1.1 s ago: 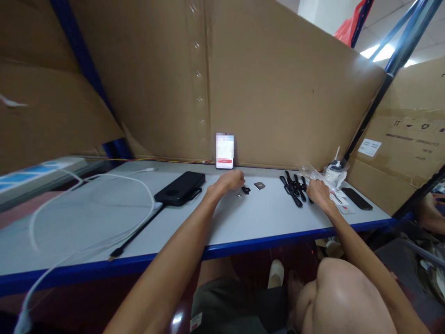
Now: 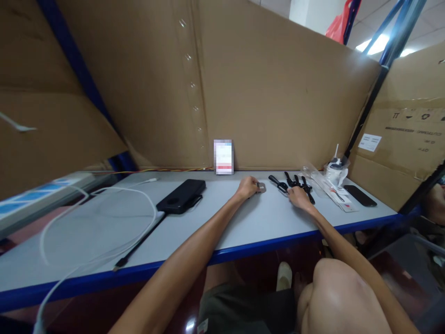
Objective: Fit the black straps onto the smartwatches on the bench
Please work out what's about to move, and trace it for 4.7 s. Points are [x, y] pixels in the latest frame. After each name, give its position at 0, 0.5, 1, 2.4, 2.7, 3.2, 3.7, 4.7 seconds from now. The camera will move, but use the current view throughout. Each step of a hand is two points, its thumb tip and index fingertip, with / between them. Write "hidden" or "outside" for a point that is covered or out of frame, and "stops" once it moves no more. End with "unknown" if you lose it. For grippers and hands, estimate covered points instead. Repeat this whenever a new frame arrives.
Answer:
black smartwatch with strap: [282, 186] [269, 176] [263, 181] [270, 177] [268, 178] [268, 180] [262, 181] [260, 183]
small black watch part: [247, 196] [247, 196] [247, 196] [247, 196] [247, 195] [255, 188] [263, 183] hidden
left hand: [261, 191]/[259, 187] [261, 178]/[257, 176] [262, 178]/[261, 178] unknown
right hand: [288, 189]/[287, 198] [270, 174]/[270, 185] [268, 180]/[267, 190] [274, 179]/[271, 189] [274, 180]/[269, 190] [273, 180]/[269, 190] [267, 182]/[265, 193] [265, 183]/[263, 193]

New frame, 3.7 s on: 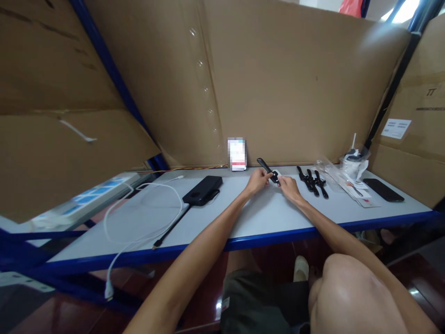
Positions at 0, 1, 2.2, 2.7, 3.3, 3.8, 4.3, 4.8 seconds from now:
tiny silver watch part: [252, 194] [252, 194] [252, 194] [252, 194] [258, 191] [260, 187] [262, 187] [264, 182]
left hand: [274, 174]/[268, 178] [275, 171]/[273, 178] [275, 169]/[271, 176] [247, 182]/[247, 181] [260, 188]/[261, 186] [262, 186]/[263, 184] [257, 189]/[265, 188] [261, 189]/[264, 189]

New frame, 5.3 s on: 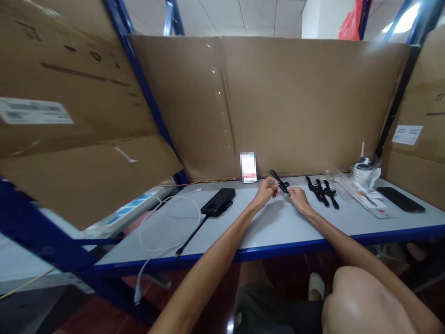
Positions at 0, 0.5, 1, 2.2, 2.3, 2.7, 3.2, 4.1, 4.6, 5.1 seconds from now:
left hand: [280, 187]/[278, 185] [281, 187]/[281, 186] [281, 189]/[283, 185] [281, 189]/[285, 190] [282, 189]/[286, 190] [284, 187]/[282, 186] [284, 187]/[282, 192] [280, 188]/[280, 195] stops

